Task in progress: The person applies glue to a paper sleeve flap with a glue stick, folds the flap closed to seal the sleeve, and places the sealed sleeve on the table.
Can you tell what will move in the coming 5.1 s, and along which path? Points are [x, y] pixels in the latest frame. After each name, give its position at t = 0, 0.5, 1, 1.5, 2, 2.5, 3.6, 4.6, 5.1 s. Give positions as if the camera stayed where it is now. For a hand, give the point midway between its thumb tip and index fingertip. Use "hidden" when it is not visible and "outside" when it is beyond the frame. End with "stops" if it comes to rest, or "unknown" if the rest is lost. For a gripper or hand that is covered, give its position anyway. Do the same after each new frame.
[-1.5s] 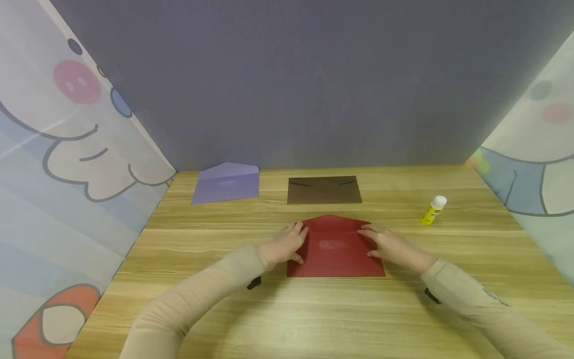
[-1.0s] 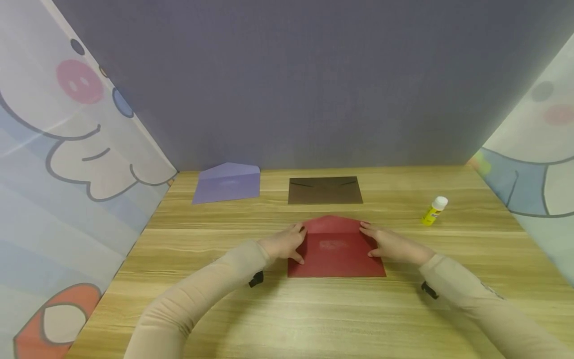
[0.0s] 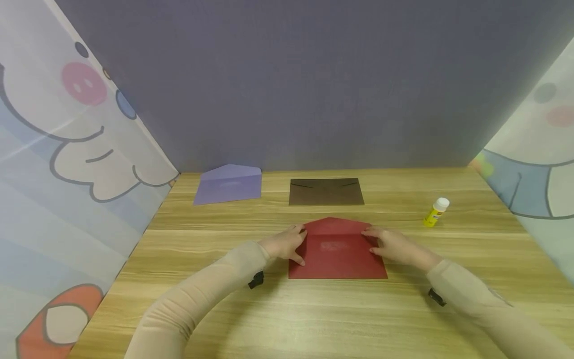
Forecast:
yellow and white glue stick: [437, 212] [437, 212] [437, 212] [436, 213] [436, 213] [436, 211] [398, 200] [366, 210] [349, 221]
right hand: [371, 244] [410, 211] [452, 194] [452, 204] [443, 212] [443, 211] [400, 198] [369, 211] [348, 219]

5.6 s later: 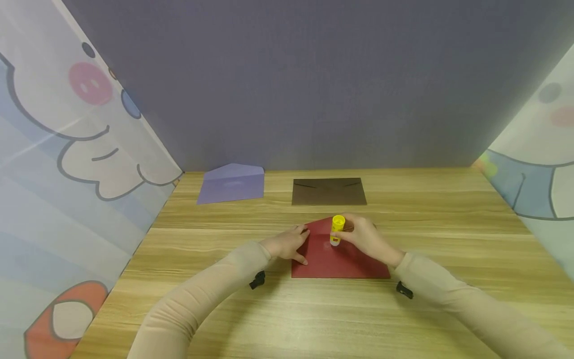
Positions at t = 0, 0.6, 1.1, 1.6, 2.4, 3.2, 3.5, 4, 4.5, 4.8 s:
yellow and white glue stick: [337, 231] [328, 234] [328, 236] [337, 235] [348, 235] [325, 236] [326, 236] [342, 235] [350, 236] [352, 238]
right hand: [334, 234] [325, 237] [325, 239] [335, 240] [347, 239] [321, 241] [323, 241] [340, 239] [348, 241] [352, 242]

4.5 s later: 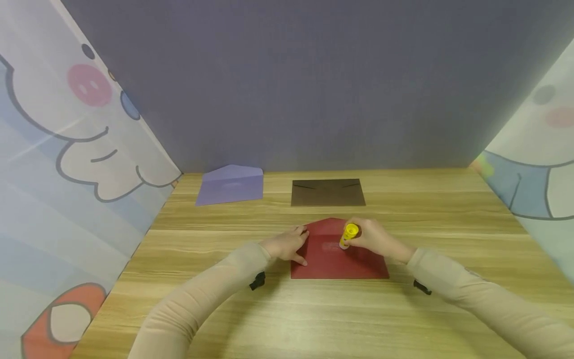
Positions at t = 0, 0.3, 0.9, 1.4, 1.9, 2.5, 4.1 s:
yellow and white glue stick: [349, 236] [351, 238] [358, 241] [365, 233] [385, 215] [408, 206] [425, 207]
right hand: [348, 242] [352, 242] [367, 241] [372, 236] [387, 219] [413, 206] [431, 207]

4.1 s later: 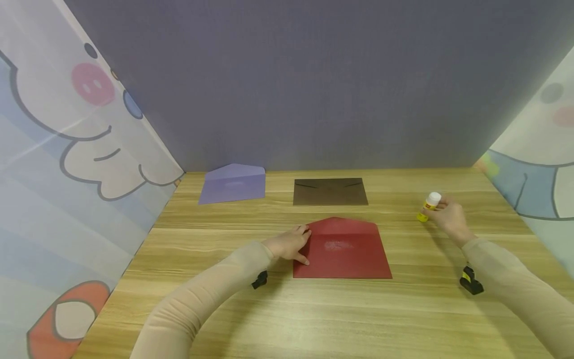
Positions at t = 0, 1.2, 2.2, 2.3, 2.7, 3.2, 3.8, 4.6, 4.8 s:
right hand: [434, 207] [439, 194] [369, 232] [368, 235] [368, 239] [369, 237] [368, 240] [368, 249] [368, 250]

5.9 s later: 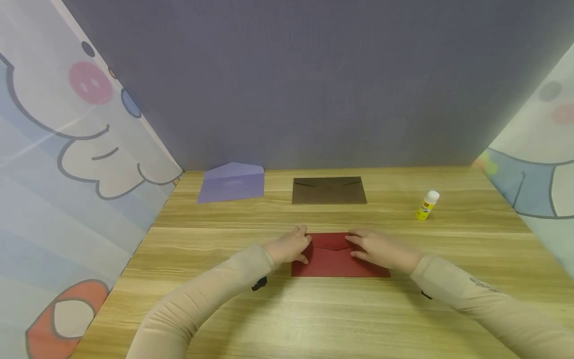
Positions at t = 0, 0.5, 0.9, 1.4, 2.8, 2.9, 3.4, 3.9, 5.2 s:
right hand: [351, 251] [328, 262] unknown

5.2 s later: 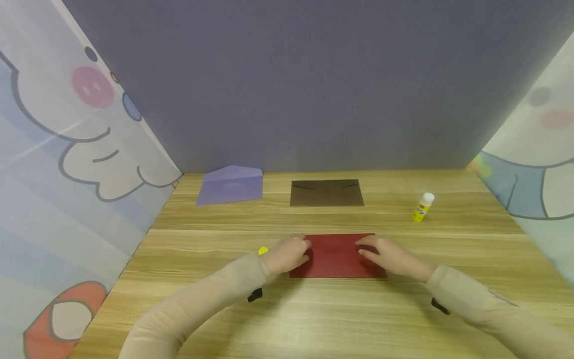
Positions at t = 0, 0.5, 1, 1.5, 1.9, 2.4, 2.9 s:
red paper envelope: [336, 255] [336, 256] [335, 255] [336, 255] [335, 255] [337, 246] [331, 214]
left hand: [310, 257] [301, 249] [294, 251] [293, 252] [290, 256] [290, 247] [285, 212]
right hand: [361, 253] [378, 244] [387, 245] [388, 245] [387, 248] [385, 248] [379, 216]

